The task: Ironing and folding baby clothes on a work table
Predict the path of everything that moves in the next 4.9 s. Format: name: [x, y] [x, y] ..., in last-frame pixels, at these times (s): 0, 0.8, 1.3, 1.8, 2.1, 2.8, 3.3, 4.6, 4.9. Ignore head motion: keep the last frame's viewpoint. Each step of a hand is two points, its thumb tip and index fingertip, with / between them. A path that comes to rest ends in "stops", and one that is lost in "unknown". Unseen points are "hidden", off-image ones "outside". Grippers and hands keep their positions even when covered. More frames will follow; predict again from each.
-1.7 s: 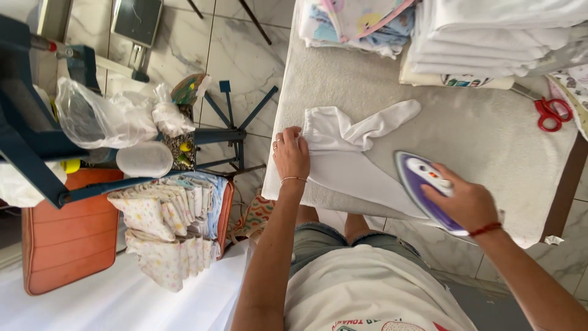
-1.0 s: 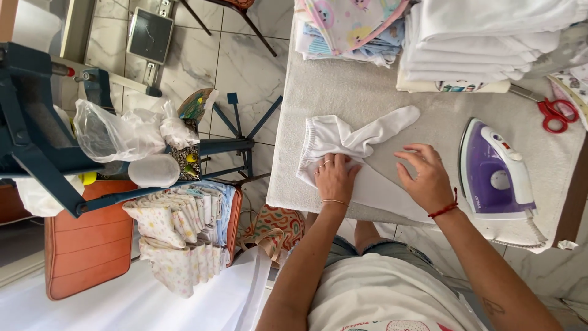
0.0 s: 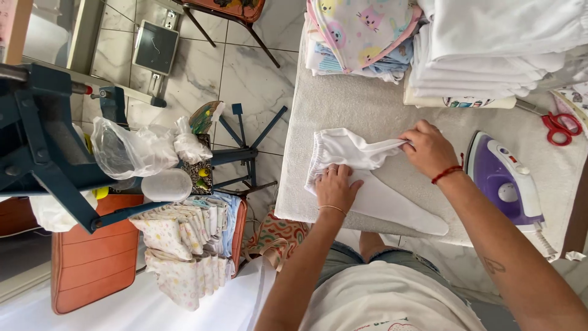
purple and white iron: [503, 181] [503, 181] [503, 181] [503, 181] [503, 181] [493, 186] [356, 159] [366, 172] [357, 165]
white footed baby pants: [363, 173] [370, 177] [350, 237] [353, 176] [355, 177] [344, 173] [323, 182] [312, 173] [309, 176]
left hand: [361, 182]/[347, 176] [333, 142]/[326, 149] [264, 244]/[260, 247] [336, 121]/[325, 124] [344, 130]/[328, 122] [332, 123]/[321, 130] [329, 123]/[323, 120] [294, 183]/[290, 192] [299, 193]/[296, 203]
right hand: [404, 147]/[404, 141] [429, 169]/[435, 168] [430, 248]/[428, 242] [428, 217]/[435, 209] [423, 214]/[427, 210] [485, 184]/[503, 165] [350, 162]/[355, 140] [357, 180]/[352, 157] [349, 178]/[336, 161]

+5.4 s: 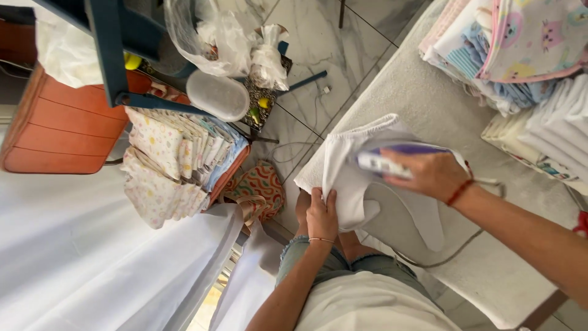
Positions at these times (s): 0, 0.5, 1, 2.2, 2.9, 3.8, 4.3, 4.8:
purple and white iron: [400, 160] [385, 167] [374, 180] [380, 165] [501, 235] [537, 255] stops
white footed baby pants: [354, 175] [353, 188] [353, 175] [354, 182] [387, 170] [390, 165] [449, 215] outside
left hand: [333, 193]/[327, 197] [360, 219]/[352, 218] [338, 233]/[336, 226] [333, 231]/[332, 226] [352, 117]/[340, 129] [373, 148]/[365, 136] [467, 195]/[444, 173] outside
right hand: [390, 186]/[380, 162] [375, 185]/[364, 163] [364, 199]/[349, 176] [366, 175]/[363, 149] [508, 228]/[529, 220] [434, 172]/[459, 148] [450, 232]/[476, 224] outside

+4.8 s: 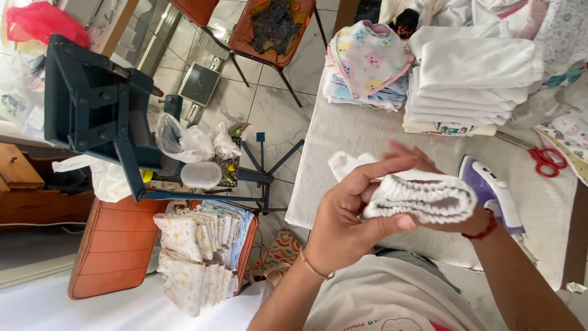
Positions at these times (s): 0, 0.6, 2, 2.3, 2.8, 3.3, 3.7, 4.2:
purple and white iron: [492, 193] [492, 193] [462, 199] [356, 201] [349, 197] [372, 180] [440, 232] [480, 235]
white footed baby pants: [409, 191] [355, 198] [346, 199] [323, 191] [318, 190] [342, 198] [344, 199] [377, 192]
left hand: [410, 221]/[405, 162] [312, 199]/[296, 190] [303, 186]/[295, 189] [302, 187]/[294, 188] [302, 189]/[295, 190] [303, 190]/[294, 190] [305, 193]/[295, 191] [360, 201]/[347, 195]
right hand: [407, 190]/[393, 149] [409, 219]/[414, 216] [449, 191]/[467, 177] [348, 205]/[348, 185] [334, 205]/[332, 186] [361, 187]/[364, 168] [431, 243]/[424, 220] [472, 233]/[481, 216]

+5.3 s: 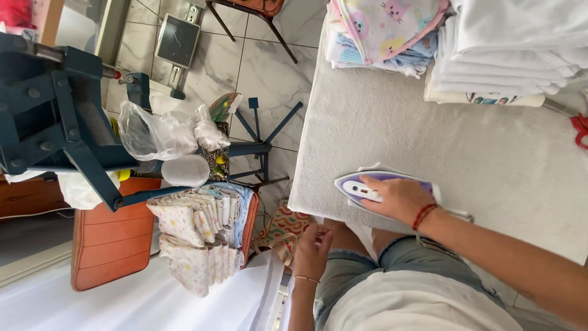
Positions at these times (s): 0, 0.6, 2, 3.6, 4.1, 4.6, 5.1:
purple and white iron: [381, 189] [376, 172] [571, 174] stops
white baby bodysuit with blue pocket: hidden hidden hidden outside [567, 214] [551, 221] [485, 258]
left hand: [329, 234]/[329, 234] [323, 204]/[322, 205] [448, 46]/[440, 40] [437, 123]/[396, 90] [457, 219]/[444, 205] [481, 183]/[476, 164] [400, 220]/[385, 216]
right hand: [364, 204]/[361, 180] [362, 180]/[367, 156] outside outside outside outside outside/[579, 240]

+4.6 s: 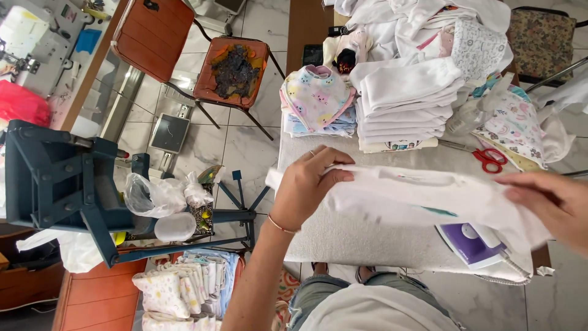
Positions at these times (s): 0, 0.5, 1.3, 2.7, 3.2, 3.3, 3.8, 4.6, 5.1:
purple and white iron: [471, 245] [471, 245] [471, 245] [440, 211] [340, 190] [343, 201] [341, 198] [348, 222] [339, 191]
white baby bodysuit with blue pocket: [413, 198] [400, 244] [358, 212] [356, 211] [352, 216] [354, 214] [350, 213] [359, 205] [360, 206]
left hand: [351, 172]/[348, 164] [327, 214]/[320, 215] [321, 241]/[325, 225] [319, 239]/[318, 245] [316, 240]/[314, 247] [314, 241]/[313, 246] [312, 243]/[308, 247] [325, 176]/[317, 169] [324, 169]/[318, 167]
right hand: [510, 193]/[496, 181] [479, 233]/[467, 223] [392, 237]/[397, 225] [449, 216]/[462, 204] [346, 196]/[345, 180] [349, 210]/[347, 192] [344, 209]/[343, 189] [356, 230]/[360, 212] [340, 199]/[344, 185]

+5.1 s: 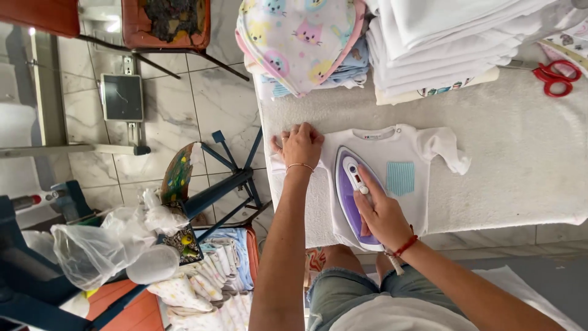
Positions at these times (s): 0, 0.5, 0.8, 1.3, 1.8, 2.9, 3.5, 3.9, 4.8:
purple and white iron: [358, 198] [363, 188] [383, 211] [430, 185] [423, 203] [481, 244] outside stops
white baby bodysuit with blue pocket: [379, 179] [382, 181] [376, 182] [375, 185] [374, 185] [393, 189] [393, 189] [395, 192] [440, 205]
left hand: [324, 139]/[315, 138] [323, 139]/[314, 138] [321, 140]/[312, 138] [324, 140]/[312, 140] [324, 140]/[312, 140] [342, 151]/[348, 138] [348, 149]/[338, 127] [349, 153]/[337, 146] [313, 191]/[305, 184]
right hand: [357, 197]/[358, 171] [359, 182]/[362, 159] [373, 222]/[361, 193] [422, 182]/[429, 156] [410, 208]/[404, 182] [454, 262]/[428, 238] outside [469, 157]/[476, 160] outside

